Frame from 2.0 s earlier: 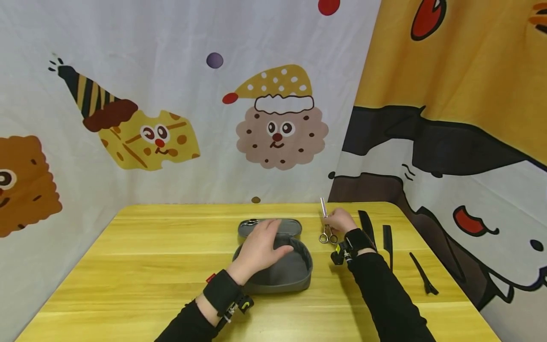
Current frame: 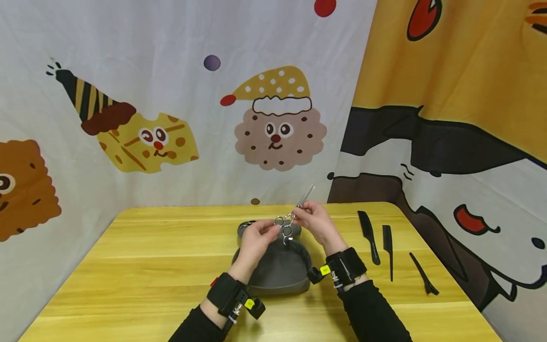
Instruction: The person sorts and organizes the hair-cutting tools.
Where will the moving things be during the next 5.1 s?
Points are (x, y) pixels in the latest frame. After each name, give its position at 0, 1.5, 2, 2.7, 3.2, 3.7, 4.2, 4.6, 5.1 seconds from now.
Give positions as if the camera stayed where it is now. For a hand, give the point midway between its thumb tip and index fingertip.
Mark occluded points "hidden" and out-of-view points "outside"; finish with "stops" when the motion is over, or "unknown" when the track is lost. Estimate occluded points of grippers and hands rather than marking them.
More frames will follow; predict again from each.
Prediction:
silver thinning scissors: (293, 216) (285, 218) (277, 216) (254, 221) (238, 229) (231, 233) (228, 233) (228, 236) (225, 238)
left hand: (279, 225) (276, 226) (264, 224) (240, 226) (223, 234) (215, 236) (212, 237) (210, 239) (207, 241)
right hand: (296, 211) (289, 215) (293, 213) (305, 215) (308, 221) (307, 223) (300, 225) stops

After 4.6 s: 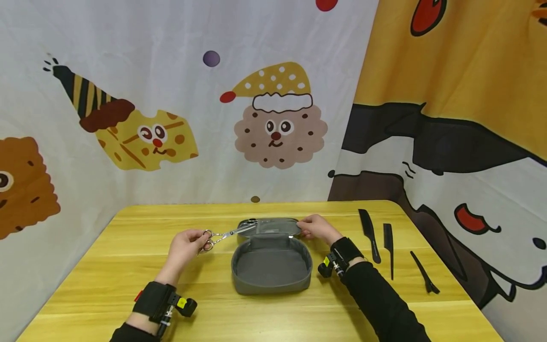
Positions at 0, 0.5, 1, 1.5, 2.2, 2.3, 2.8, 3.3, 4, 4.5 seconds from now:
silver thinning scissors: (227, 235) (225, 236) (224, 235) (224, 236) (228, 235) (228, 236) (236, 233) (245, 231) (249, 230) (250, 230)
left hand: (209, 238) (207, 240) (206, 237) (207, 239) (212, 239) (213, 239) (221, 236) (229, 230) (233, 230) (235, 231)
right hand: (299, 227) (300, 224) (299, 218) stops

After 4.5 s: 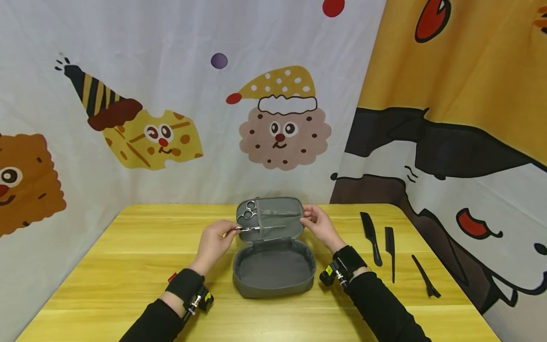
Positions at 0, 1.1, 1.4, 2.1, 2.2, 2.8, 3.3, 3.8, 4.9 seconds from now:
silver thinning scissors: (255, 229) (265, 228) (267, 229) (271, 230) stops
left hand: (240, 230) (253, 228) (254, 229) (252, 226) (252, 226) (247, 231) (242, 241) (246, 259) (243, 256)
right hand: (303, 215) (302, 216) (303, 216) (303, 216) (303, 216) (303, 216) (303, 217) (303, 219) (304, 227)

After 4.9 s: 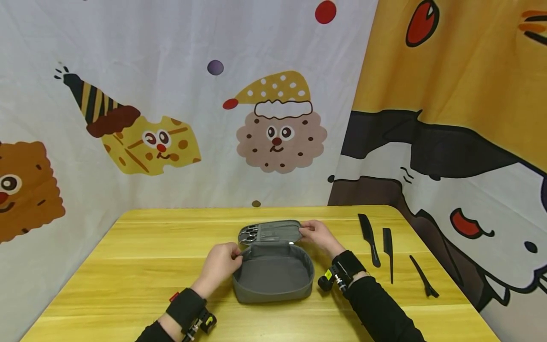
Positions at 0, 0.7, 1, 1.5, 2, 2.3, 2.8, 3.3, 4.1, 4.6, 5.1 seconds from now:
left hand: (242, 259) (243, 257) (243, 258) (242, 255) (228, 247) (218, 243) (210, 243) (209, 244) (223, 239) (236, 238) (247, 240)
right hand: (302, 229) (302, 234) (303, 233) (317, 230) (337, 231) (352, 232) (369, 237) (376, 246) stops

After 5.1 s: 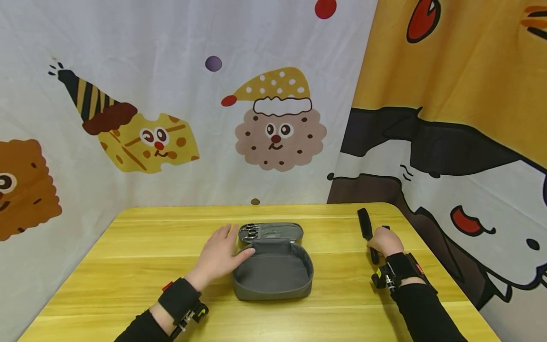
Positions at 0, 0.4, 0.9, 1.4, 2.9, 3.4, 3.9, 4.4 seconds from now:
wide black handled comb: (368, 235) (364, 230) (346, 220) (328, 209) (293, 215) (293, 217) (285, 216) (282, 220)
left hand: (246, 239) (262, 239) (275, 239) (282, 239) (283, 248) (278, 248) (267, 245) (260, 246)
right hand: (376, 249) (372, 243) (348, 233) (327, 226) (289, 238) (288, 237) (298, 235) (305, 240)

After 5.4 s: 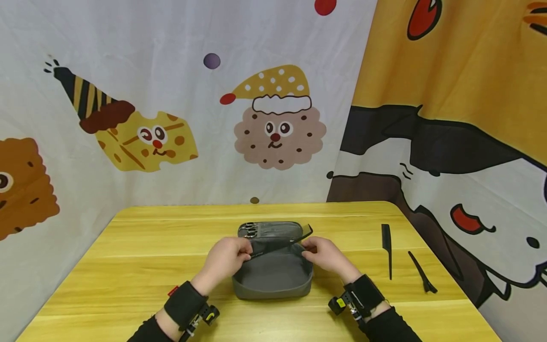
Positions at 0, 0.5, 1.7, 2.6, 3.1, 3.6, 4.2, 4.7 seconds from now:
wide black handled comb: (280, 243) (279, 255) (277, 273) (278, 277) stops
left hand: (252, 257) (250, 262) (247, 272) (248, 274) (250, 272) stops

